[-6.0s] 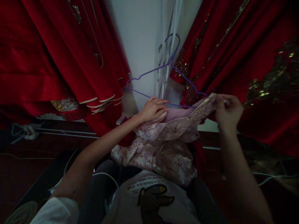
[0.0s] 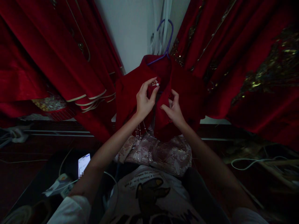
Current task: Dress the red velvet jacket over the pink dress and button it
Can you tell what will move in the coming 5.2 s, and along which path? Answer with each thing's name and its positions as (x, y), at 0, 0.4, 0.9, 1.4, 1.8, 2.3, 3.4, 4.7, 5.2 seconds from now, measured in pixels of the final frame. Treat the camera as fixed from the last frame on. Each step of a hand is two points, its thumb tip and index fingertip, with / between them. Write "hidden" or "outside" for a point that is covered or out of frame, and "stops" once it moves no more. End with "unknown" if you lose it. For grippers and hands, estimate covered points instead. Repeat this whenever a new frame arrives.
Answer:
left hand: (158, 87)/(157, 79) (159, 92)/(157, 88) (156, 91)/(154, 89) (158, 94)/(157, 87) (158, 93)/(159, 91) (159, 92)/(159, 90) (161, 93)/(162, 90) (146, 110)/(147, 110) (142, 109)/(140, 106)
right hand: (160, 104)/(166, 90) (165, 93)/(167, 92) (163, 91)/(164, 88) (163, 91)/(163, 88) (165, 91)/(164, 87) (164, 90)/(163, 86) (162, 93)/(164, 84) (158, 121)/(156, 116) (148, 109)/(145, 106)

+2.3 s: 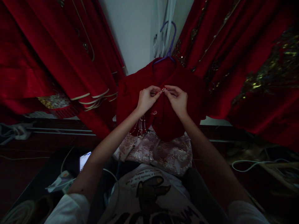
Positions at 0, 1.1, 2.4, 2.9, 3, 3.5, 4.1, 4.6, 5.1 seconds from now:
left hand: (161, 92)/(161, 90) (162, 94)/(164, 91) (148, 109)/(149, 110) (144, 109)/(141, 106) (143, 108)/(141, 105) (143, 107)/(141, 106) (144, 109)/(144, 105) (142, 110)/(140, 104) (148, 126)/(142, 115)
right hand: (165, 91)/(165, 87) (164, 93)/(166, 85) (160, 121)/(158, 115) (149, 109)/(147, 106) (150, 108)/(147, 106) (148, 106)/(145, 105) (147, 106)/(144, 104) (151, 110)/(148, 107) (151, 123)/(151, 119)

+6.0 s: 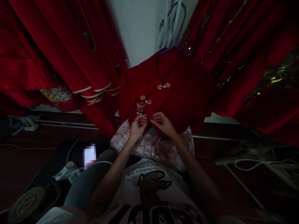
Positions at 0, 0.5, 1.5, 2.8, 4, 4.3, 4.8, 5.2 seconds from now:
left hand: (147, 122)/(146, 118) (150, 120)/(149, 118) (146, 121)/(147, 116) (149, 115)/(146, 113) (148, 99)/(149, 101) (164, 90)/(163, 87) (169, 87)/(170, 87) (159, 82)/(161, 74)
right hand: (152, 121)/(154, 117) (152, 118)/(152, 116) (161, 119)/(160, 111) (155, 123)/(155, 120) (163, 123)/(162, 121) (173, 129)/(171, 126) (180, 124)/(173, 119) (181, 79)/(191, 63)

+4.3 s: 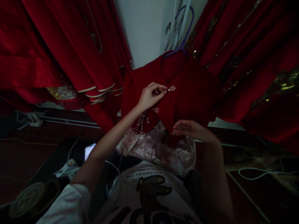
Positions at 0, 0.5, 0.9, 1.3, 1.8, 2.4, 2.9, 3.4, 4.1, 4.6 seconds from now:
pink brocade dress: (156, 148) (156, 148) (156, 148) (156, 148) (156, 148) (156, 148) (162, 127) (162, 127) (160, 130) (163, 136)
red velvet jacket: (169, 96) (175, 97) (174, 100) (172, 80) (170, 72) (124, 112) (124, 124) stops
purple clothes hanger: (180, 49) (180, 49) (180, 49) (180, 49) (180, 49) (180, 49) (180, 49) (180, 49) (180, 49) (179, 59)
left hand: (167, 93)/(167, 90) (173, 90)/(174, 89) (163, 85)/(165, 77) (148, 86)/(142, 69) (135, 65)/(133, 66) (135, 95)/(136, 96) (130, 63)/(134, 65) (139, 72)/(141, 70) (128, 91)/(125, 92) (158, 94)/(156, 96)
right hand: (176, 133)/(174, 130) (182, 128)/(176, 122) (186, 83)/(196, 67) (165, 102)/(182, 87) (212, 69)/(211, 69) unknown

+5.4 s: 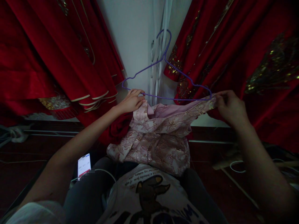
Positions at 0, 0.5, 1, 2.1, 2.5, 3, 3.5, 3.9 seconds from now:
red velvet jacket: (119, 128) (119, 128) (119, 128) (119, 128) (119, 128) (117, 126) (121, 78) (143, 81)
left hand: (145, 101)/(144, 102) (146, 101)/(145, 103) (151, 104)/(151, 107) (117, 85)/(118, 87) (137, 73)/(137, 74) (126, 111)/(126, 109) (125, 55)/(124, 56) (137, 67)/(136, 68)
right hand: (217, 97)/(215, 94) (221, 95)/(219, 92) (204, 74)/(201, 71) (196, 77)/(196, 78) (195, 78)/(192, 77) (192, 79)/(190, 80) (192, 78)/(192, 83) (184, 81)/(179, 91)

